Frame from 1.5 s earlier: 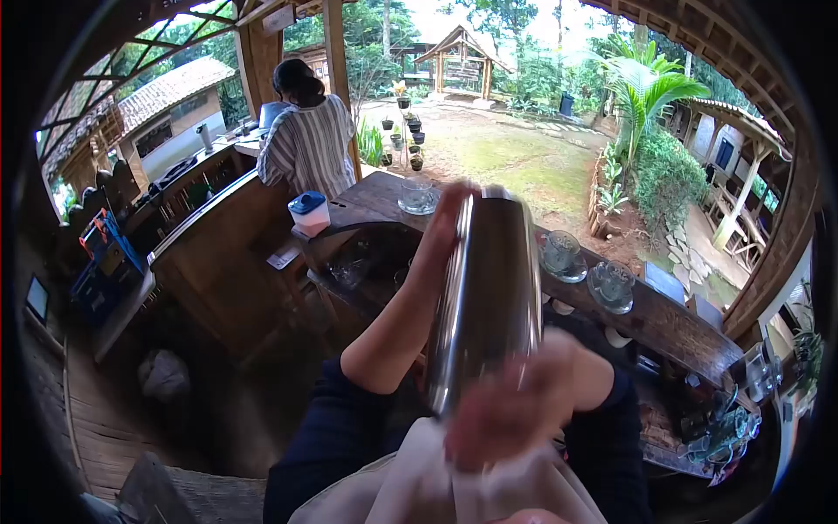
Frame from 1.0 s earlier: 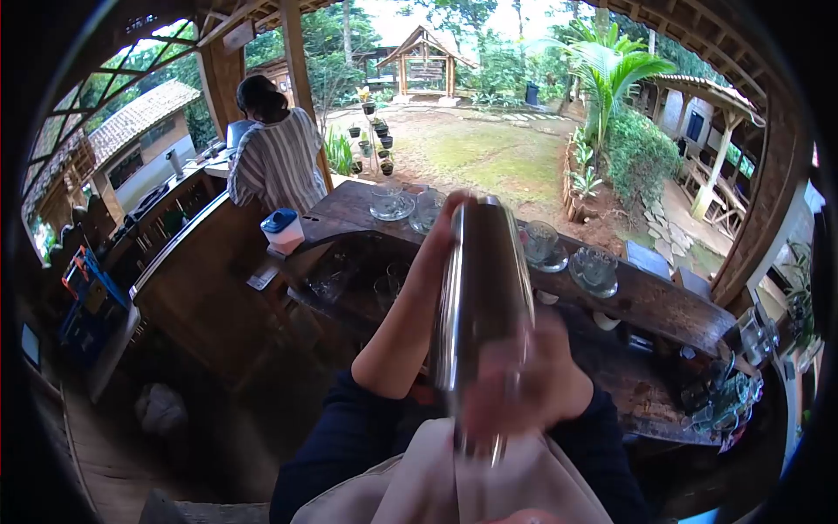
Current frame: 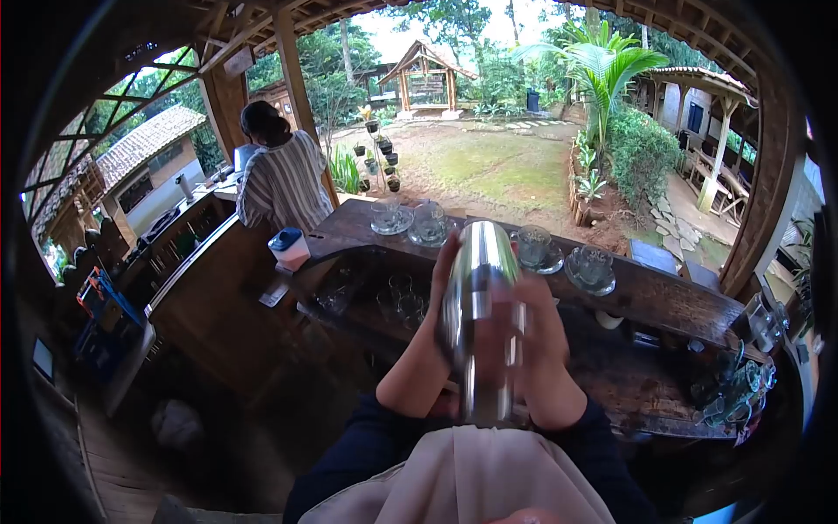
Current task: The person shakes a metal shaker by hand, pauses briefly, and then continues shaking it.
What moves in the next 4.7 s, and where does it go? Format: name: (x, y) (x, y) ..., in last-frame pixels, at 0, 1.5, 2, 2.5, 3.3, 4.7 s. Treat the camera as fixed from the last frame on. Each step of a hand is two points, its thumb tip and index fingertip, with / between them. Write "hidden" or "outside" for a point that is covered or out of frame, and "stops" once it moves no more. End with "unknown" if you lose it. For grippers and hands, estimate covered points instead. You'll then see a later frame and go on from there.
stainless steel cocktail shaker: (484, 301) (474, 286) (477, 284) (476, 282) (462, 343) (464, 355)
left hand: (457, 239)/(498, 237) (448, 265)/(475, 256) (450, 279)/(471, 266) (450, 277)/(471, 267) (401, 275)/(450, 250) (390, 296)/(456, 261)
right hand: (470, 366)/(476, 346) (464, 311)/(483, 264) (472, 323)/(483, 285) (468, 310)/(479, 271) (462, 383)/(459, 385) (441, 425)/(463, 434)

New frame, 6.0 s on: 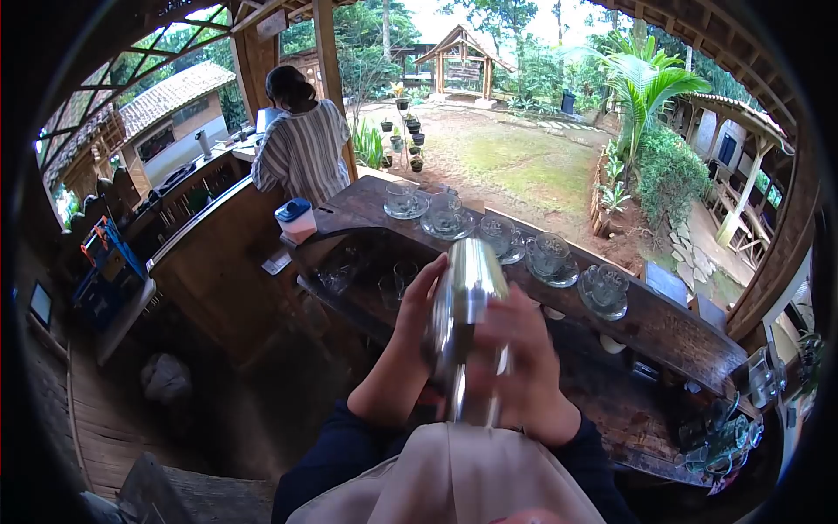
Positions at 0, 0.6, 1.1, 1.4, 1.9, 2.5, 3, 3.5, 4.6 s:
stainless steel cocktail shaker: (471, 321) (471, 384) (467, 395) (479, 320) (472, 326) (454, 388) (425, 390) (384, 404) (377, 382)
left hand: (447, 263)/(483, 265) (410, 305)/(469, 264) (413, 310)/(460, 271) (449, 270)/(478, 268) (444, 268)/(480, 270) (386, 296)/(460, 265) (377, 285)/(432, 266) (318, 324)/(356, 286) (313, 307)/(354, 273)
right hand: (461, 396)/(465, 367) (461, 448)/(453, 470) (449, 459)/(453, 475) (474, 357)/(487, 321) (461, 370)/(482, 337) (427, 446)/(436, 454) (431, 459)/(428, 477) (402, 468)/(416, 489) (393, 448)/(399, 472)

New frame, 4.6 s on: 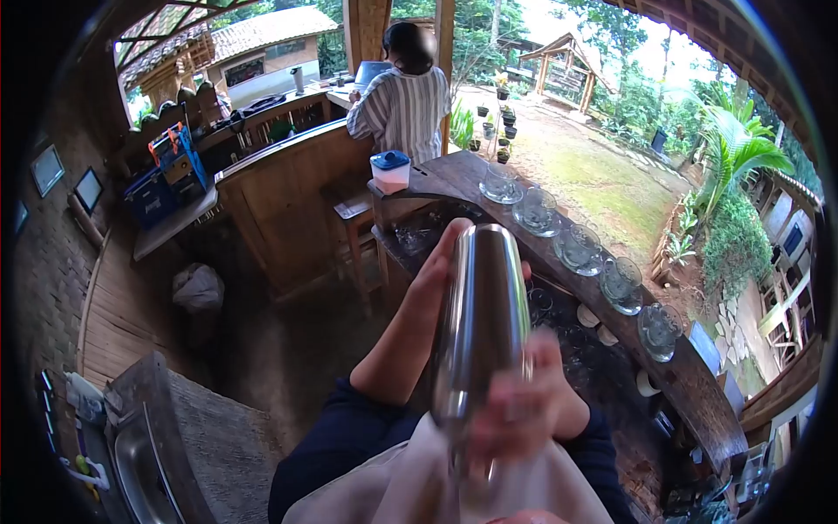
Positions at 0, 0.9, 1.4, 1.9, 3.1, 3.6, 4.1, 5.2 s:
stainless steel cocktail shaker: (482, 341) (555, 345) (577, 349) (574, 350) (564, 279) (568, 280) (565, 282) (591, 368)
left hand: (436, 249)/(484, 230) (529, 249)/(586, 227) (557, 257)/(613, 252) (556, 249)/(614, 242) (552, 248)/(581, 253) (539, 236)/(573, 241) (539, 242)/(564, 246) (579, 262)/(620, 275)
right hand: (468, 413)/(475, 439) (541, 364)/(549, 352) (531, 416)/(536, 436) (529, 404)/(543, 412) (561, 304)/(591, 265) (565, 301)/(591, 267) (573, 306)/(594, 275) (559, 458)/(554, 465)

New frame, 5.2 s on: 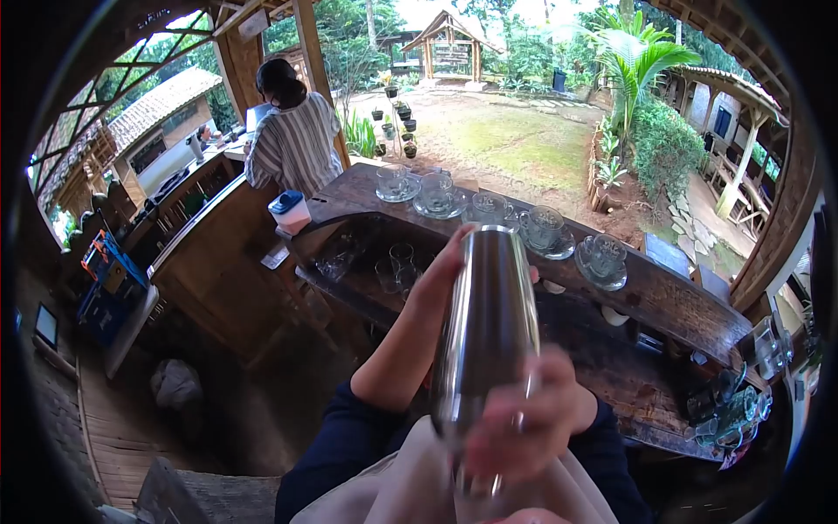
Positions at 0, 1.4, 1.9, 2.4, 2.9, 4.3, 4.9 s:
stainless steel cocktail shaker: (487, 347) (489, 323) (480, 309) (480, 322) (477, 335) (464, 322) (466, 378)
left hand: (446, 242)/(502, 235) (473, 253)/(507, 257) (460, 237)/(501, 240) (457, 237)/(501, 247) (432, 247)/(498, 237) (453, 231)/(497, 237) (426, 285)/(467, 208)
right hand: (483, 447)/(473, 457) (489, 385)/(479, 380) (465, 389)/(461, 374) (476, 393)/(465, 389) (467, 401)/(455, 420) (443, 402)/(436, 412) (447, 455)/(454, 484)

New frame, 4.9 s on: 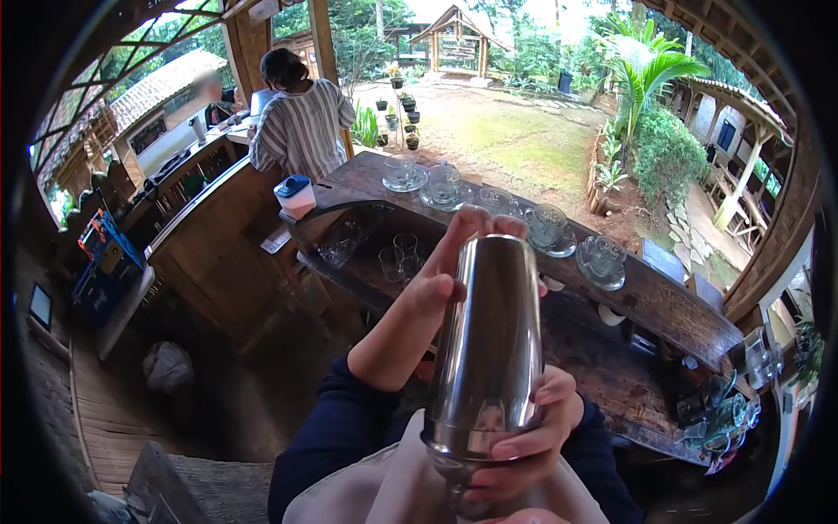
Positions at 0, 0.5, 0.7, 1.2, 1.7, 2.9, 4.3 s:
stainless steel cocktail shaker: (487, 360) (452, 364) (462, 246) (465, 254) (478, 249) (510, 286) (614, 236)
left hand: (454, 270)/(493, 200) (384, 299)/(444, 217) (445, 202)/(473, 207) (454, 197)/(488, 207) (464, 205)/(484, 204) (481, 190)/(524, 206) (590, 169)/(622, 186)
right hand: (462, 438)/(470, 466) (429, 433)/(425, 461) (450, 280)/(465, 240) (463, 315)/(458, 277) (469, 315)/(458, 294) (506, 367)/(496, 357) (597, 290)/(620, 242)

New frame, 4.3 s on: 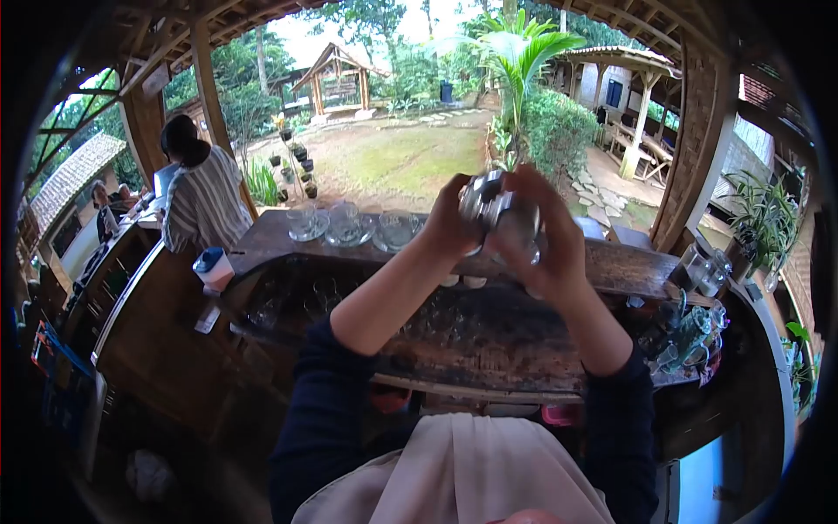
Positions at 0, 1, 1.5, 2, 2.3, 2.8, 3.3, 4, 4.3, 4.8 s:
stainless steel cocktail shaker: (499, 214) (601, 198) (634, 190) (662, 182) (698, 251) (738, 265) (724, 255) (676, 185) (641, 307) (610, 321)
left hand: (466, 165)/(500, 170) (555, 183)/(569, 190) (605, 168)/(627, 180) (629, 142)/(657, 159) (690, 146)/(703, 115) (742, 133)/(751, 133) (716, 132)/(731, 146) (668, 153)/(688, 167) (631, 190)/(656, 203) (582, 290)/(625, 238)
right hand: (490, 262)/(495, 214) (611, 205)/(621, 158) (632, 204)/(649, 164) (658, 201)/(687, 153) (672, 310)/(681, 309) (723, 298)/(754, 260) (713, 278)/(740, 260) (667, 208)/(693, 168) (604, 398)/(605, 406) (592, 404)/(586, 424)

